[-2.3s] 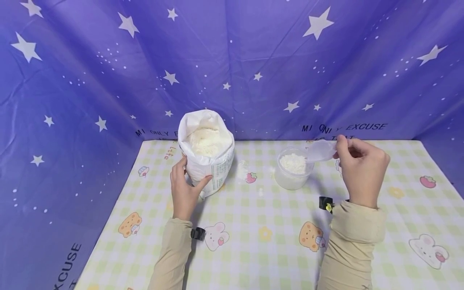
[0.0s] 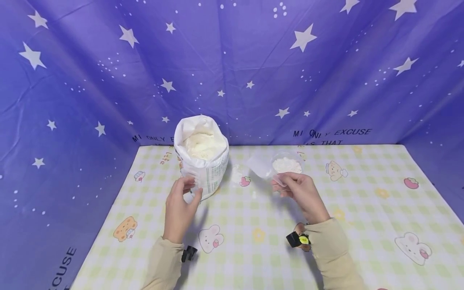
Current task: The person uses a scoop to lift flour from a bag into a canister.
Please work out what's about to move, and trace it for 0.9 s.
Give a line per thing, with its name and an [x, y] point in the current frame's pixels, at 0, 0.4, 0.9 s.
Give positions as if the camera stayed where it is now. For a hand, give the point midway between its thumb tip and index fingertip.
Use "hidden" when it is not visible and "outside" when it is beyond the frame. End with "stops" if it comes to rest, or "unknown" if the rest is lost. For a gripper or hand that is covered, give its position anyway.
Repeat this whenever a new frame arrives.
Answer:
translucent plastic scoop: [264, 169] [253, 181] [251, 185]
left hand: [203, 186] [215, 191] [223, 196]
right hand: [283, 176] [269, 184] [266, 197]

